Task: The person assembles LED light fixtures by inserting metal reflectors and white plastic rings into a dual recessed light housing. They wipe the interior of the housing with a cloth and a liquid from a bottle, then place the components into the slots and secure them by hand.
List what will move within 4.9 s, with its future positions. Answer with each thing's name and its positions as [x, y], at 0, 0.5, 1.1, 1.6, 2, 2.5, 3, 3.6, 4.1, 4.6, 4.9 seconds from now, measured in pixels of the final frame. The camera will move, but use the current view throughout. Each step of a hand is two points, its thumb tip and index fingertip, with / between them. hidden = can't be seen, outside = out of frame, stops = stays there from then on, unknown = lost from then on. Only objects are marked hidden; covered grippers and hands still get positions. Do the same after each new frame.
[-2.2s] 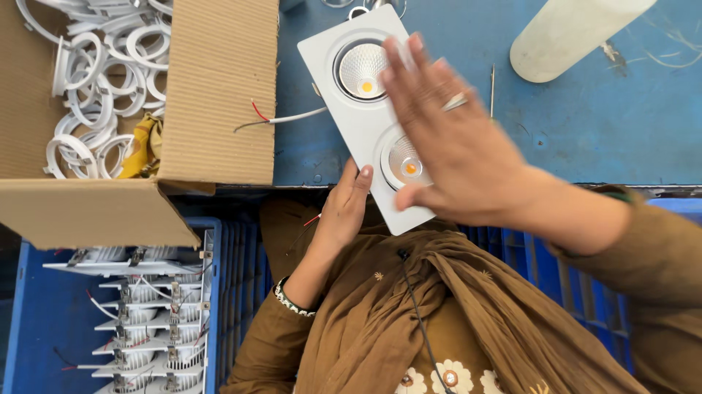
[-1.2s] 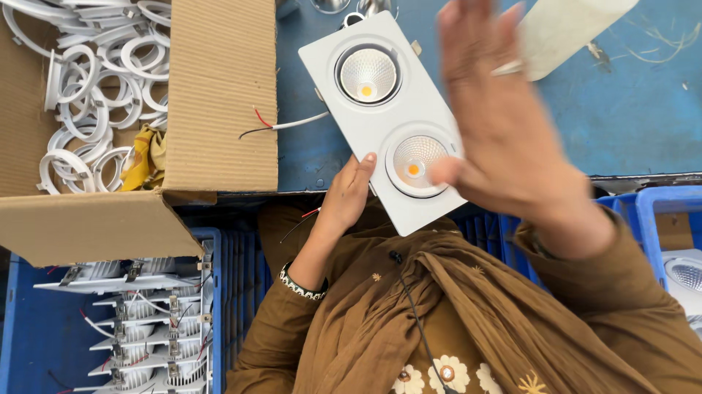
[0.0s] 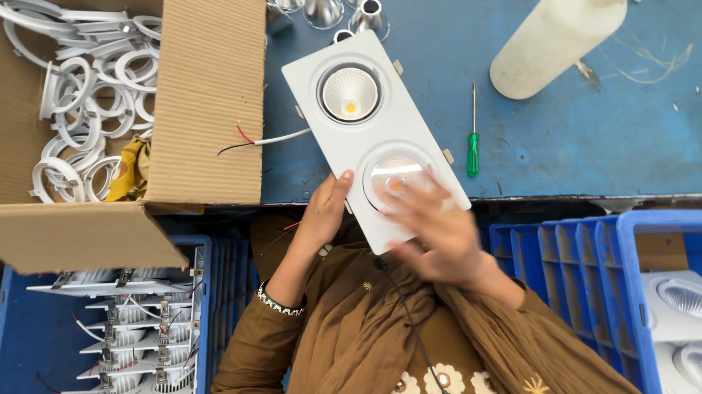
white dual light fixture with reflectors: [375, 140] [402, 143] [407, 143] [400, 143] [392, 146] [392, 141] [384, 143] [380, 140] [380, 140] [377, 138] [367, 140]
white plastic ring: hidden hidden [88, 86] [52, 47] [153, 73] [163, 89] [153, 83] [359, 85] [360, 82] [358, 82] [348, 84]
left hand: [345, 174]/[354, 171] [167, 113]/[186, 109] [84, 83]/[78, 82] [28, 53]/[49, 27] [155, 111]/[159, 95] [168, 132]/[170, 118] [180, 106]/[160, 89] [372, 115]/[347, 44] [381, 120]/[347, 48] [381, 105]/[334, 33] [331, 122]/[293, 92]
right hand: [392, 239]/[391, 206] [448, 171]/[449, 138] [452, 165]/[452, 139] [441, 167]/[446, 138] [436, 169]/[441, 140] [435, 165]/[440, 135] [429, 164]/[431, 136] [421, 167]/[432, 133] [419, 168]/[431, 133] [416, 167]/[430, 132] [409, 171]/[422, 131]

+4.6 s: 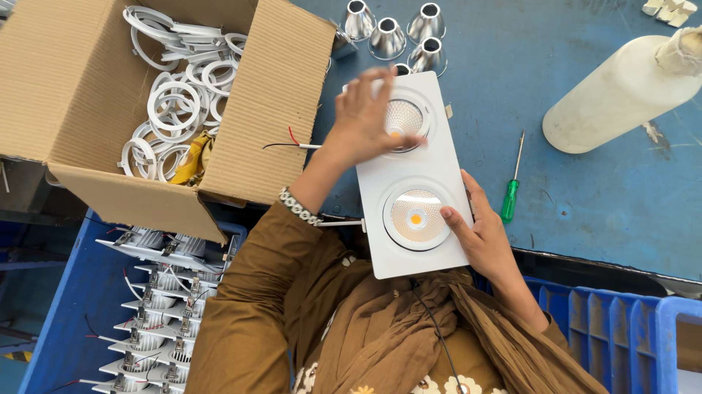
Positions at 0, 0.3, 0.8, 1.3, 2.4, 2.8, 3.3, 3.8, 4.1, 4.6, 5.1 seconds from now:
white dual light fixture with reflectors: [410, 173] [401, 173] [414, 179] [415, 177] [396, 181] [383, 199] [378, 201] [437, 202] [494, 215] outside outside
white plastic ring: [400, 118] [390, 118] [398, 116] [397, 113] [390, 126] [380, 148] [374, 152] [445, 148] [523, 159] hidden hidden
left hand: [419, 142]/[385, 70] [369, 153]/[338, 118] [386, 166]/[348, 129] [387, 168]/[349, 127] [358, 163]/[339, 139] [344, 204]/[332, 183] [348, 213]/[361, 204] [406, 226]/[413, 209] [457, 241]/[465, 221] outside unknown
right hand: [444, 207]/[464, 175] [437, 210]/[456, 172] [341, 132]/[360, 64] [343, 124]/[363, 40] [422, 107]/[421, 112] [411, 136]/[408, 132] [430, 166]/[427, 151] [475, 280]/[496, 249] [536, 343]/[570, 302] outside outside

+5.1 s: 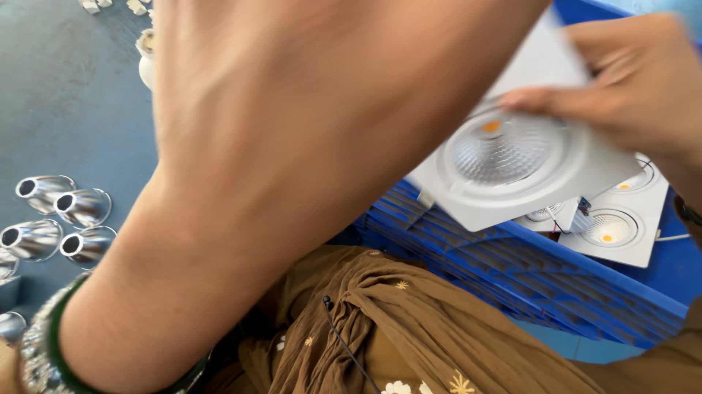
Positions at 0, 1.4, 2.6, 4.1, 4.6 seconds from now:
white dual light fixture with reflectors: [505, 109] [430, 92] [423, 101] [423, 101] hidden
left hand: [447, 109]/[460, 67] [309, 205]/[305, 194] [304, 204]/[302, 194] [300, 225]/[297, 215] [321, 357]/[294, 338]
right hand: [524, 104]/[521, 80] [428, 96]/[434, 94] [472, 108]/[477, 120] [440, 125]/[415, 101] [352, 172]/[343, 153]

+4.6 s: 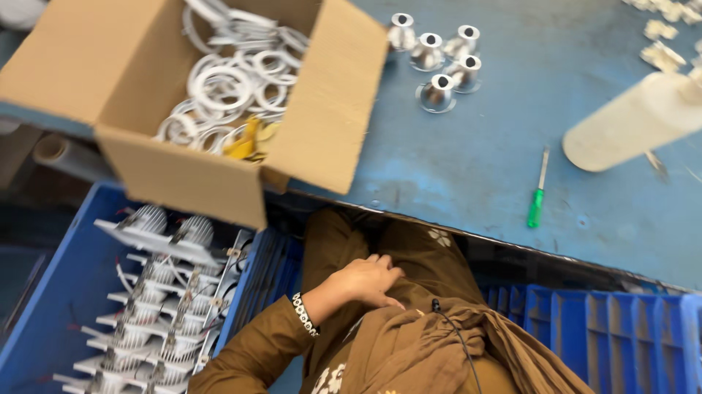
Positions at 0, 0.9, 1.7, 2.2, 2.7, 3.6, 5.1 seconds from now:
left hand: [397, 306]/[397, 273] [271, 139]/[264, 134] [273, 133]/[268, 130] [273, 126]/[269, 125] [266, 127]/[260, 124] [145, 282]/[163, 277] outside
right hand: [605, 295]/[612, 277] outside [577, 333]/[553, 365] [593, 326]/[582, 335] [400, 288]/[388, 268] [449, 187]/[444, 183] [468, 180]/[465, 181]

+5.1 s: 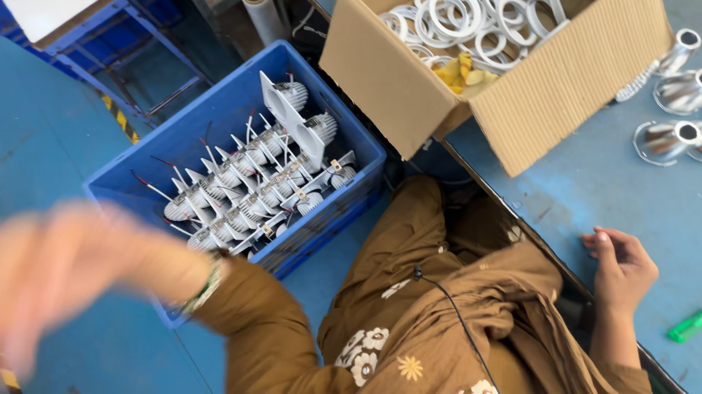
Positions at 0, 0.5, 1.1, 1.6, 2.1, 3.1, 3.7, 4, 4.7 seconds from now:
white dual light housing without reflectors: [296, 118] [284, 106] [290, 102] [219, 96] [646, 35] [656, 189] outside outside outside
left hand: [31, 159]/[70, 147] [315, 122]/[298, 139] [296, 111]/[293, 115] [204, 157]/[192, 148] [437, 114]/[434, 92] [558, 172]/[596, 177] [546, 186]/[601, 172] [551, 197]/[601, 176] [475, 103]/[488, 85]
right hand: [602, 234]/[597, 233] [607, 256]/[604, 257] [594, 251]/[593, 251] [577, 217]/[576, 216] [649, 270]/[654, 262] outside outside outside outside

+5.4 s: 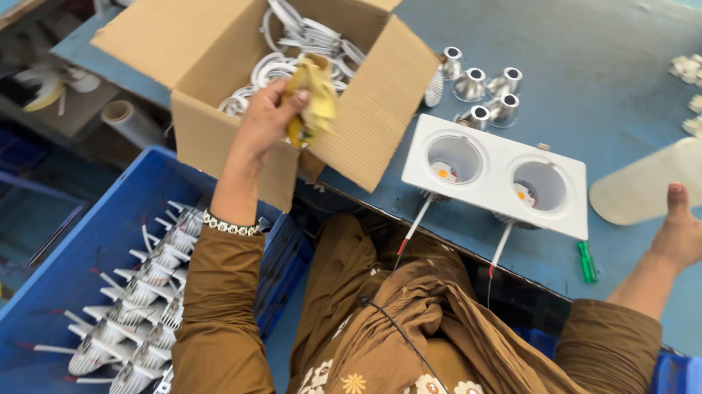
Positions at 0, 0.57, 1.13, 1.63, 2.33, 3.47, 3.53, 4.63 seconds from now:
yellow cloth: [310, 98] [437, 215] [455, 216] [462, 211] [442, 212] [434, 226] [437, 228] [448, 239]
white plastic bottle: [647, 183] [647, 183] [647, 183] [647, 183] [647, 183] [647, 183] [670, 164] [591, 120]
left hand: [306, 96]/[310, 94] [418, 224]/[419, 206] [393, 192]/[395, 167] [440, 225]/[434, 215] [398, 210]/[406, 199] [437, 226]/[432, 205] [443, 228]/[441, 206] [452, 236]/[461, 205]
right hand: [675, 195]/[673, 208] [451, 221]/[461, 180] [478, 229]/[473, 214] [445, 256]/[460, 214] [483, 228]/[475, 222] [627, 177]/outside [620, 174]/outside [533, 170]/[539, 154]

